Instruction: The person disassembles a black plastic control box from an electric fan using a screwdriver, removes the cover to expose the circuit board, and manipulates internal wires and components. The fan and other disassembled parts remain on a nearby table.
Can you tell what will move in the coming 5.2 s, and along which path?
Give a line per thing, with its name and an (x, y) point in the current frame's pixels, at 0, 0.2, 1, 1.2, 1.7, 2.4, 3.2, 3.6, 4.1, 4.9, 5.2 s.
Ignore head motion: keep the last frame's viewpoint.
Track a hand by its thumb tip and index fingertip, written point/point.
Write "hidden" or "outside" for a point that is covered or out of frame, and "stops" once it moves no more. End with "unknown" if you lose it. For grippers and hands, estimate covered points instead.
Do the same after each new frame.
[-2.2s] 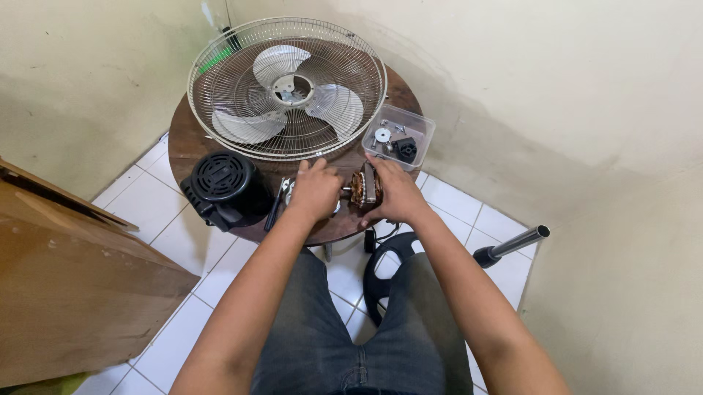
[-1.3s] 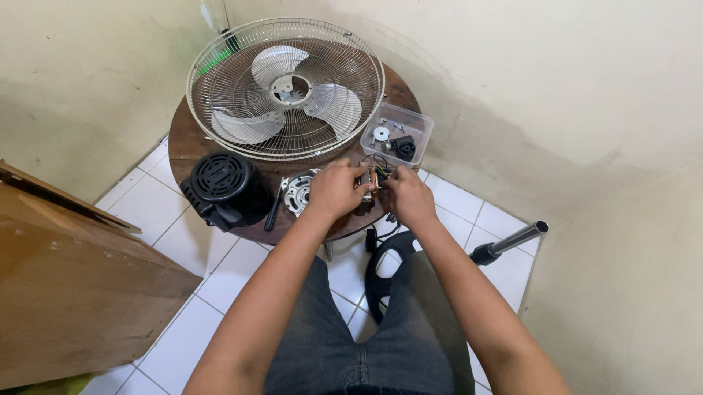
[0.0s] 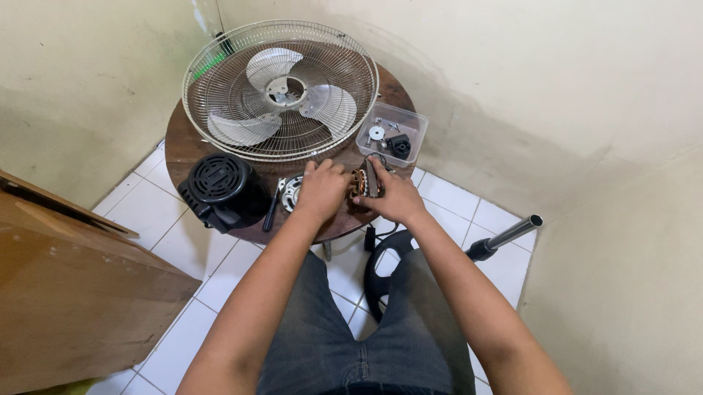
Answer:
metal motor rotor with shaft: hidden (350, 186) (343, 186) (342, 186) (339, 181) (334, 172) (344, 189) (341, 195) stops
left hand: (343, 186)/(345, 184) (339, 184)/(341, 184) (323, 189)/(333, 177) (321, 188)/(332, 177) (319, 183)/(330, 171) (322, 176)/(328, 164) (345, 205)/(344, 194) (340, 210)/(338, 204) (337, 215)/(340, 203) (332, 211)/(337, 208) (331, 210)/(336, 210)
right hand: (355, 204)/(371, 154) (356, 204)/(371, 153) (358, 215)/(374, 156) (357, 214)/(374, 157) (352, 210)/(381, 162) (352, 211)/(378, 164) (359, 215)/(372, 162) (369, 217)/(374, 160) stops

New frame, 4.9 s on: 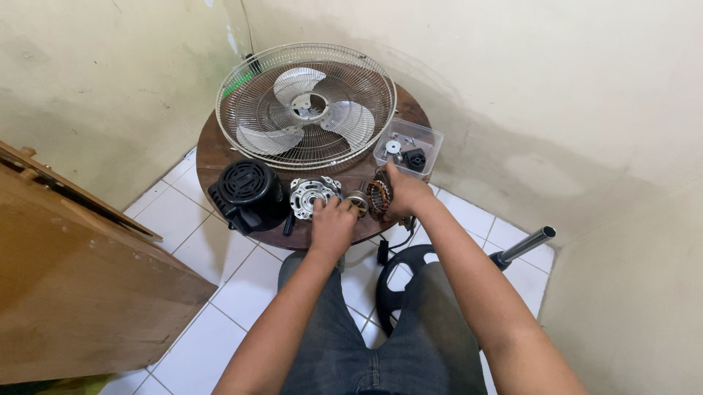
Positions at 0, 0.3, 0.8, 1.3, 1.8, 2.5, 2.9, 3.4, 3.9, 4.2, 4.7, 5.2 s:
black plastic control box: (382, 252) (382, 252) (382, 252) (382, 252) (382, 252) (382, 252) (382, 252) (382, 252) (394, 273) (403, 287) (420, 315) (408, 350)
black sleeved cable: (409, 238) (409, 238) (409, 238) (409, 238) (409, 238) (409, 238) (409, 238) (417, 221) (418, 227) (424, 227) (445, 241) (505, 254)
left hand: (349, 217)/(353, 214) (348, 216)/(352, 216) (348, 218)/(352, 215) (356, 221)/(352, 213) (366, 214)/(367, 204) (380, 222)/(396, 190) (388, 221)/(394, 202) (400, 275)/(403, 268) (404, 280)/(398, 254) (412, 288)/(414, 287) (440, 274)/(437, 267) (427, 302)/(431, 315)
right hand: (388, 220)/(389, 167) (388, 221)/(387, 169) (388, 220)/(389, 167) (389, 221)/(389, 168) (391, 224)/(391, 166) (393, 224)/(395, 183) (420, 231)/(434, 213) (405, 236)/(415, 230) (409, 245)/(406, 248) (424, 240)/(417, 241) (432, 302)/(417, 300) (481, 292)/(462, 282)

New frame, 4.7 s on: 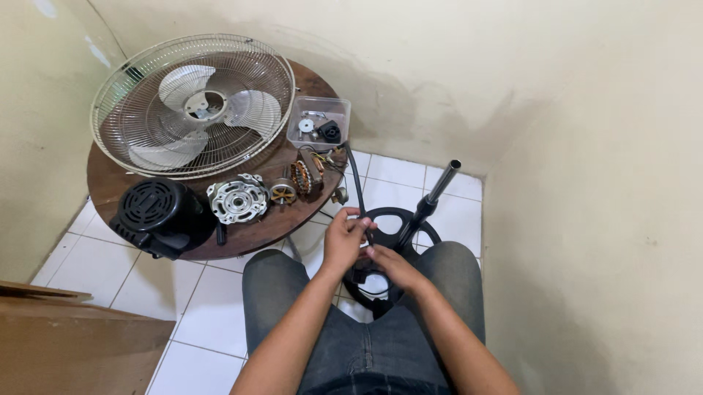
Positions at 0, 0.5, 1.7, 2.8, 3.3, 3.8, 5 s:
black plastic control box: (362, 264) (359, 297) (369, 247) (307, 230) (281, 234) (277, 235) (385, 225)
black-handled screwdriver: (221, 229) (221, 229) (221, 229) (221, 229) (198, 232) (199, 233) (323, 240)
black sleeved cable: (358, 189) (407, 182) (391, 189) (344, 181) (329, 178) (325, 179) (361, 173)
left hand: (367, 221)/(363, 216) (362, 249)/(371, 260) (374, 235)/(358, 209) (264, 227)/(263, 219) (206, 241)/(191, 230) (211, 248)/(184, 233) (317, 259)/(329, 230)
right hand: (369, 249)/(357, 252) (401, 222)/(385, 220) (388, 247)/(382, 230) (315, 230)/(316, 216) (283, 235)/(289, 222) (277, 235)/(283, 226) (397, 226)/(394, 204)

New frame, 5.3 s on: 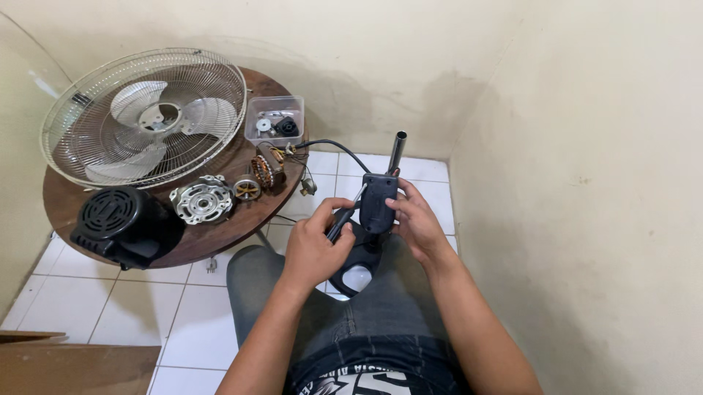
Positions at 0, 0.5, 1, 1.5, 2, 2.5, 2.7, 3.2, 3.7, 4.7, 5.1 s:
black-handled screwdriver: (346, 216) (346, 218) (344, 220) (347, 210) (354, 205) (362, 203) (362, 205) (364, 206) (360, 207) (352, 205) (352, 208)
left hand: (348, 226)/(349, 205) (350, 225)/(346, 207) (351, 221)/(347, 205) (351, 215)/(344, 204) (360, 213)/(342, 212) (361, 215)/(357, 205) (364, 217)/(350, 215) (362, 224)/(359, 214) (364, 216)/(346, 220) (356, 212)/(339, 213) (352, 219)/(342, 212)
right hand: (389, 199)/(387, 179) (394, 201)/(391, 180) (377, 205)/(382, 194) (371, 208)/(386, 183) (373, 204)/(373, 184) (376, 203)/(377, 185) (377, 203)/(378, 185) (377, 201)/(379, 186) (378, 199)/(380, 184) (372, 199)/(376, 179) (363, 214)/(390, 178)

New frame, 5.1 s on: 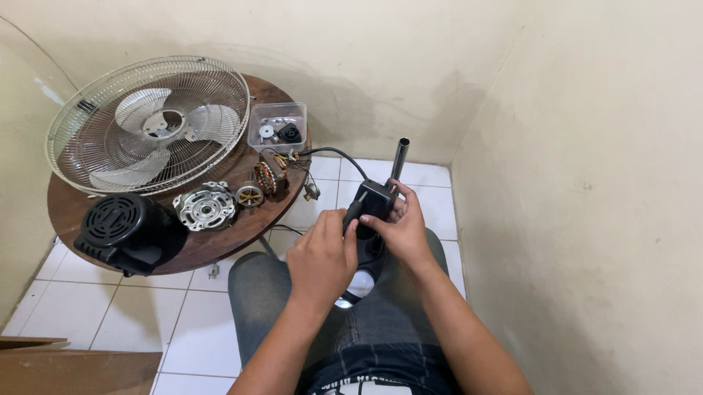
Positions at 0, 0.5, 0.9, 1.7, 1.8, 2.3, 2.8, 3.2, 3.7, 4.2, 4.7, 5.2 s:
black plastic control box: (375, 207) (378, 206) (387, 199) (387, 198) (387, 198) (382, 205) (375, 213) (372, 212) (367, 216) (368, 218) (375, 208) (378, 205)
black-handled screwdriver: (354, 211) (356, 212) (358, 210) (351, 212) (352, 212) (355, 208) (346, 209) (341, 207) (343, 201) (342, 197) (349, 208) (345, 210)
black sleeved cable: (343, 155) (342, 160) (343, 163) (346, 156) (346, 156) (339, 171) (336, 173) (331, 169) (331, 169) (331, 169) (339, 170) (341, 169)
left hand: (354, 222)/(343, 214) (356, 225)/(345, 216) (357, 224)/(350, 211) (347, 225)/(342, 213) (349, 226)/(343, 213) (348, 228)/(344, 211) (346, 222)/(336, 211) (342, 218)/(331, 209) (352, 207)/(336, 197) (356, 203)/(343, 188) (349, 224)/(341, 213) (340, 227)/(330, 216)
right hand: (364, 216)/(390, 180) (374, 215)/(394, 184) (379, 208)/(406, 165) (378, 206)/(396, 175) (377, 205)/(397, 174) (378, 202)/(384, 176) (374, 205)/(375, 185) (372, 202)/(374, 183) (366, 207)/(368, 188) (366, 208)/(365, 188) (366, 210)/(373, 196) (370, 207)/(377, 194)

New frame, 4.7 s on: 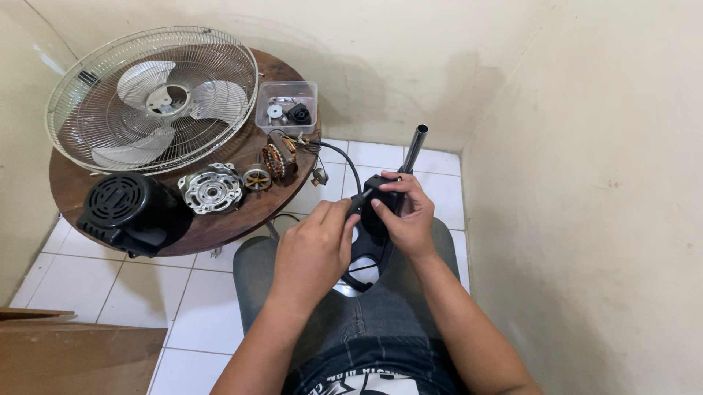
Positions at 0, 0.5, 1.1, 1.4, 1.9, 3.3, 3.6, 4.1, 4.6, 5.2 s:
black-handled screwdriver: (357, 203) (353, 205) (353, 209) (356, 207) (357, 208) (361, 211) (362, 211) (350, 219) (350, 218) (348, 212)
left hand: (357, 220)/(348, 208) (347, 222)/(337, 209) (345, 217)/(329, 221) (350, 223)/(342, 215) (352, 216)/(338, 215) (356, 226)/(354, 219) (359, 229)/(356, 216) (350, 223)/(354, 215) (351, 230)/(352, 213) (349, 225)/(348, 207)
right hand: (374, 203)/(382, 188) (379, 199)/(387, 186) (380, 202)/(386, 191) (381, 199)/(404, 169) (384, 203)/(403, 178) (380, 208)/(392, 185) (380, 209)/(393, 187) (378, 213)/(392, 194) stops

